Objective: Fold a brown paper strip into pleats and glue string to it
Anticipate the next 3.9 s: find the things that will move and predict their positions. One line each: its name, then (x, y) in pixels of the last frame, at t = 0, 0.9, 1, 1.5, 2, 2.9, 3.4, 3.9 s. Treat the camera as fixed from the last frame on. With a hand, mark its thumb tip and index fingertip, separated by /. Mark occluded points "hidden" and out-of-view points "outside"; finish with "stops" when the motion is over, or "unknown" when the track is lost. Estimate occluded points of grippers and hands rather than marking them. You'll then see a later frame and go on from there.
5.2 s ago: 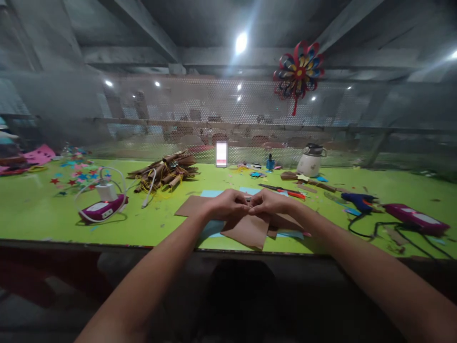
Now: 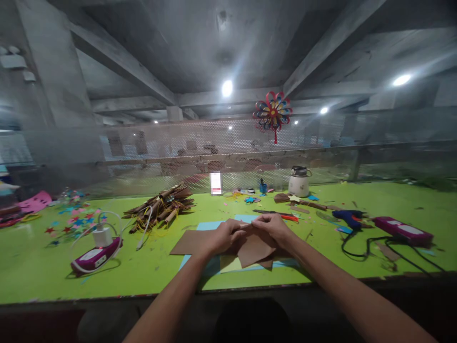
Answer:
brown paper strip: (255, 247) (254, 244) (253, 244) (255, 252) (250, 257) (245, 254) stops
left hand: (247, 233)/(250, 232) (246, 227)/(241, 241) (245, 227)/(239, 241) (250, 233)/(244, 246) (248, 236)/(243, 244) (236, 238)/(236, 244) (234, 236)/(237, 242) (236, 235)/(239, 241)
right hand: (253, 223)/(255, 226) (255, 222)/(254, 223) (255, 221)/(254, 223) (251, 230)/(252, 236) (249, 234)/(249, 240) (250, 236)/(257, 243) (253, 233)/(262, 240) (253, 235)/(256, 240)

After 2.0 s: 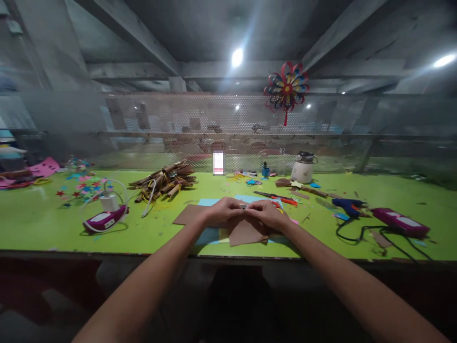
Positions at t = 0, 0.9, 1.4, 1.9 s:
left hand: (246, 213)/(240, 220) (234, 214)/(233, 219) stops
right hand: (247, 212)/(246, 217) (248, 213)/(254, 220) (251, 211)/(259, 218) (251, 213)/(253, 218)

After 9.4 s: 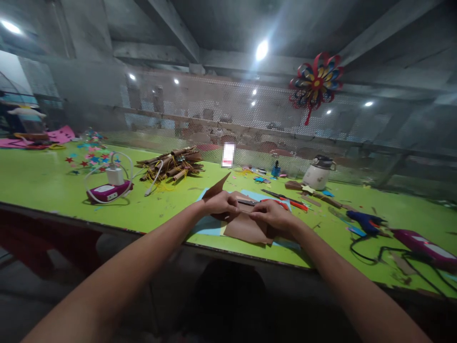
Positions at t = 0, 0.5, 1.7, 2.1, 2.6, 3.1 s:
left hand: (244, 212)/(237, 214) (245, 218)/(244, 220) (237, 217)/(240, 217) (231, 218)/(237, 220) (240, 220)/(238, 220) (239, 219)/(237, 220)
right hand: (250, 216)/(255, 222) (248, 218)/(248, 220) (261, 222)/(258, 221) (264, 223)/(258, 223) (259, 222)/(258, 222) (260, 222)/(261, 226)

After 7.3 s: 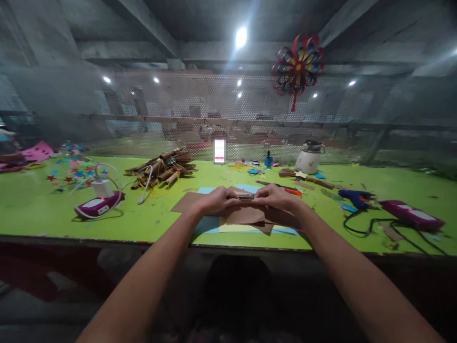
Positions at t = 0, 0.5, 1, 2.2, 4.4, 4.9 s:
brown paper strip: (245, 214) (243, 212) (248, 203) (249, 218) (247, 217) (247, 215)
right hand: (254, 204)/(259, 208) (253, 203)/(256, 208) (254, 206)/(243, 190) (246, 208)/(245, 210) (261, 220)/(257, 215) (262, 212)/(254, 210)

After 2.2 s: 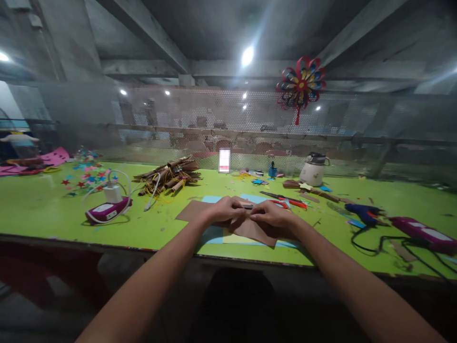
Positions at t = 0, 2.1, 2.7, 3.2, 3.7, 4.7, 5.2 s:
brown paper strip: (253, 230) (251, 228) (251, 226) (243, 226) (249, 221) (249, 216) (259, 211)
right hand: (250, 219)/(249, 221) (265, 231)/(261, 227) (266, 224)/(259, 221) (258, 215)/(252, 213) (253, 214)/(255, 220) (261, 206)/(262, 211) (258, 213)/(251, 208)

